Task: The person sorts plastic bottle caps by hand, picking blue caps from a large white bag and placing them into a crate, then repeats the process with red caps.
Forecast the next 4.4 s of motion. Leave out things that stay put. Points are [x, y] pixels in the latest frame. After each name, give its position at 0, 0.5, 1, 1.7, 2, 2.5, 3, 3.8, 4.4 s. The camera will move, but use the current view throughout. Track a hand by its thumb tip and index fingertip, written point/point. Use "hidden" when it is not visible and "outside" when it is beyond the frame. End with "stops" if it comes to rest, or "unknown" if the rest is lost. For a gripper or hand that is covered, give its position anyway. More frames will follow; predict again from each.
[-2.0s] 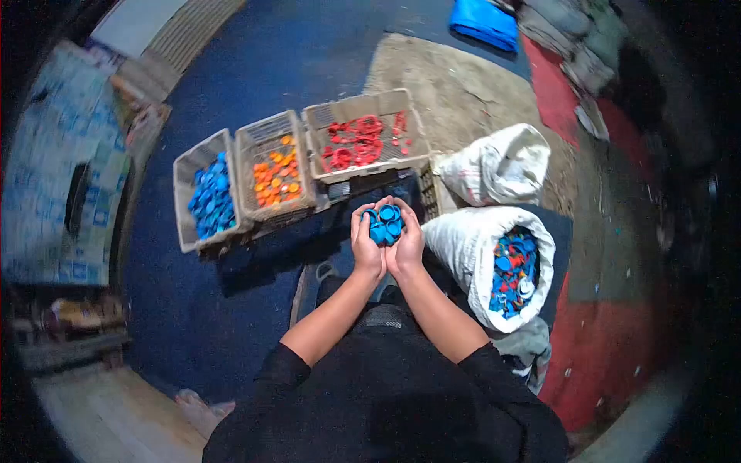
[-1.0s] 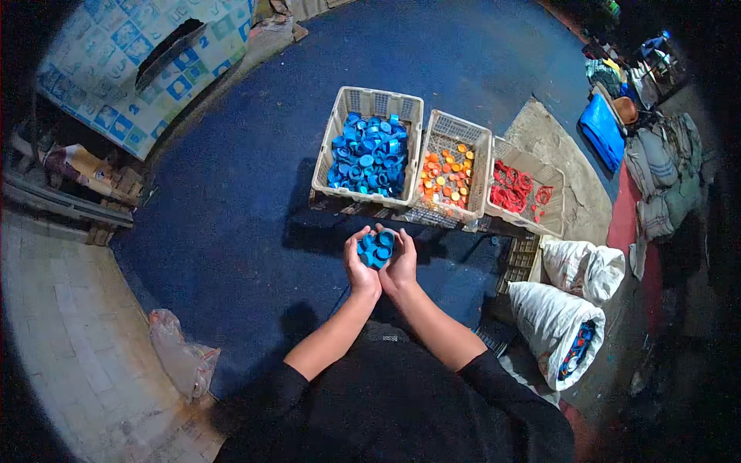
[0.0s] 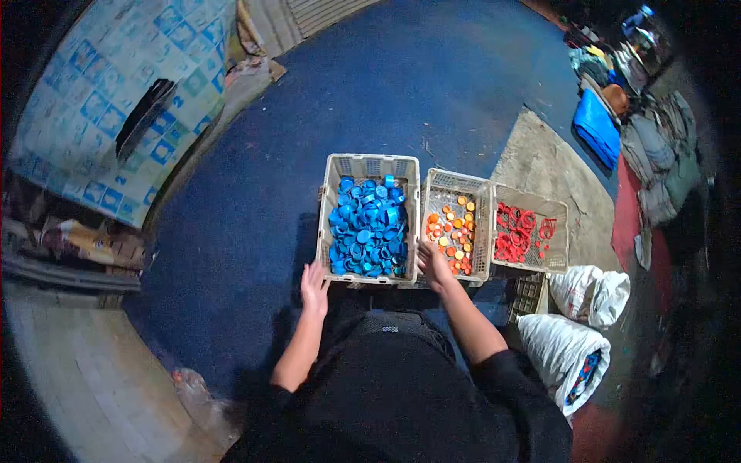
left hand: [305, 267]/[316, 260] [315, 343]/[311, 347] [412, 317]/[408, 318] [551, 358]/[551, 359] [583, 377]/[589, 377] [576, 362]/[585, 366] stops
right hand: [426, 239]/[415, 239] [437, 383]/[438, 385] [438, 406]/[439, 404] [481, 410]/[480, 409] [500, 415]/[498, 415] [588, 371]/[591, 368] [588, 387]/[585, 390] [585, 384]/[586, 382] [588, 364]/[589, 364]

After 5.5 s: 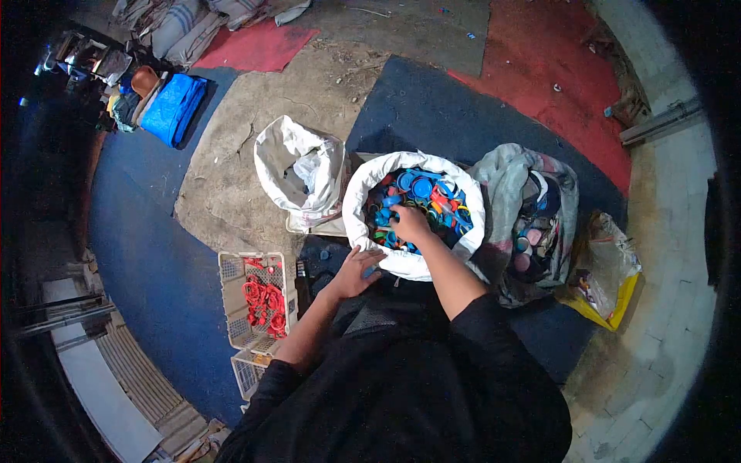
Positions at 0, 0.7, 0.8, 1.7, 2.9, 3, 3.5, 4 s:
small teal bottle cap: [369, 271] [369, 268] [370, 267] [368, 259] [367, 254] [365, 256] [361, 257] [357, 260]
left hand: [379, 276]/[385, 255] [378, 273]/[386, 252] [378, 272]/[386, 251] [382, 263]/[386, 252] [362, 235]/[377, 236] [360, 238]/[375, 238] [357, 240]/[370, 240] [354, 242]/[368, 243]
right hand: [392, 220]/[390, 210] [394, 243]/[394, 236] [402, 240]/[403, 232] [471, 214]/[462, 205] [404, 239]/[400, 223] [420, 224]/[414, 217] [432, 196]/[431, 184] [446, 233]/[445, 226]

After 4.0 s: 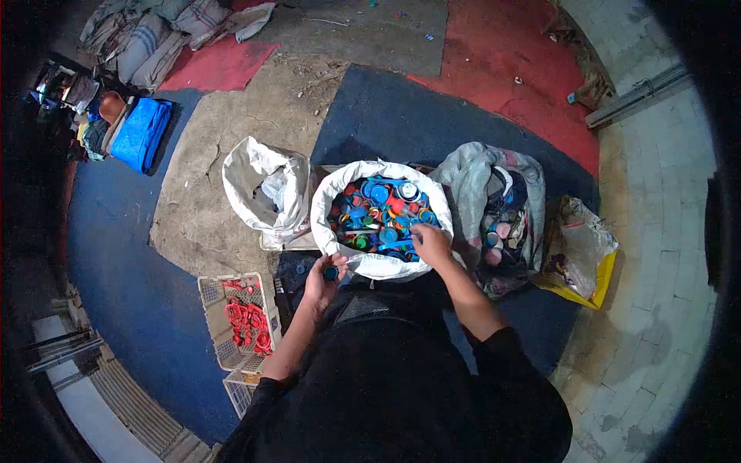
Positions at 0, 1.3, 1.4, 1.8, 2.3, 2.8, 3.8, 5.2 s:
small teal bottle cap: [330, 272] [342, 266] [344, 264] hidden hidden hidden hidden hidden
dark blue bottle cap: hidden [380, 239] [380, 237] [354, 261] [338, 255] [346, 254] stops
left hand: [325, 256]/[338, 255] [311, 247]/[346, 243] [315, 245]/[351, 243] [343, 239]/[362, 247] [328, 236]/[341, 246] [326, 237]/[351, 240] [325, 243]/[348, 245] [332, 236]/[352, 242]
right hand: [413, 237]/[412, 230] [393, 238]/[379, 234] [392, 236]/[378, 231] [361, 269]/[357, 255] [369, 252]/[375, 232] [419, 240]/[421, 231] [388, 253]/[373, 234] [391, 226]/[390, 208]

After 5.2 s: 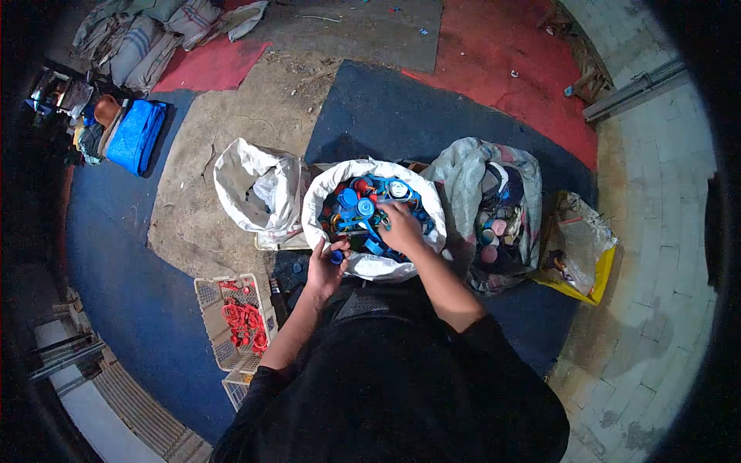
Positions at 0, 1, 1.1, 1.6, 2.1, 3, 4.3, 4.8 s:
blue cap with long strap: hidden [371, 230] [372, 229] [357, 241] [320, 252] [330, 257] [335, 276] [329, 273]
left hand: [322, 238]/[342, 244] [355, 214]/[359, 199] [357, 215]/[361, 200] [345, 210]/[366, 209] [308, 233]/[318, 237] [315, 238]/[336, 237] [320, 240]/[333, 244] [311, 240]/[326, 243]
right hand: [382, 226]/[381, 208] [370, 231]/[371, 211] [373, 228]/[373, 211] [365, 238]/[359, 225] [384, 257]/[379, 245] [411, 228]/[409, 226] [380, 261]/[377, 251] [348, 208]/[346, 198]

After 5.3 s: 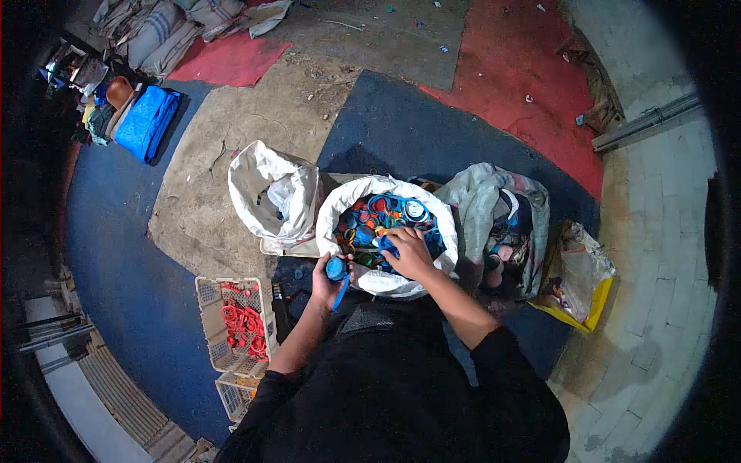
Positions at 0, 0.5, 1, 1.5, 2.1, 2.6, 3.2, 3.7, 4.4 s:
blue cap with long strap: [342, 288] [358, 288] [349, 295] [368, 293] [371, 291] [375, 288] [355, 293] [335, 292] [337, 294]
light blue round cap: [336, 269] [356, 265] [342, 273] [367, 265] [371, 265] [373, 261] hidden hidden hidden
blue plastic cap: hidden hidden [391, 238] [421, 238] [422, 247] [412, 243] [359, 269] [334, 268] [337, 271]
left hand: [327, 253]/[341, 257] [348, 248]/[361, 252] [334, 256]/[347, 259] [361, 246]/[376, 251] [363, 244]/[380, 249] [366, 242]/[384, 246] [358, 253]/[363, 255] [331, 252]/[340, 254] [335, 254]/[343, 257]
right hand: [387, 252]/[390, 239] [392, 246]/[396, 237] [386, 237]/[393, 235] [441, 234]/[427, 225] [411, 248]/[420, 240] [407, 249]/[410, 232] [384, 257]/[380, 247] [388, 239]/[397, 239] [388, 266]/[382, 247]

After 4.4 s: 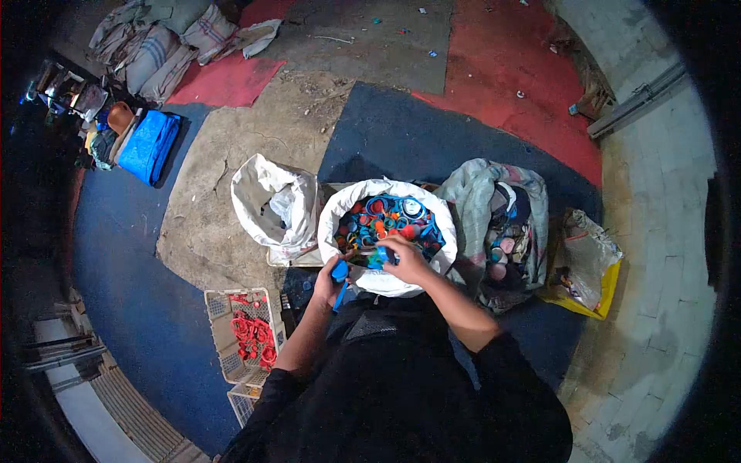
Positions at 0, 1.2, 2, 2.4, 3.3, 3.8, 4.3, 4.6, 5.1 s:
blue cap with long strap: [340, 294] [374, 306] [342, 306] [345, 306] [345, 307] [342, 306] [344, 299] [347, 295] [360, 296]
blue plastic cap: [383, 255] [376, 276] [338, 283] [340, 284] [341, 283] [339, 283] [338, 272] [342, 267] hidden
large blue bottle cap: hidden hidden hidden hidden [417, 261] [427, 250] [426, 251] [421, 247] [364, 261]
left hand: [336, 255]/[344, 257] [362, 252]/[383, 257] [334, 271]/[343, 268] [336, 271]/[350, 263] [337, 270]/[349, 266] [334, 268]/[342, 270] [328, 254]/[341, 258] [332, 249]/[347, 252] [349, 240]/[371, 242]
right hand: [388, 262]/[380, 243] [381, 287]/[381, 276] [404, 237]/[416, 222] [380, 249]/[377, 238] [420, 263]/[422, 255] [424, 266]/[430, 261] [438, 252]/[430, 242] [435, 239]/[417, 239] [367, 277]/[366, 266]

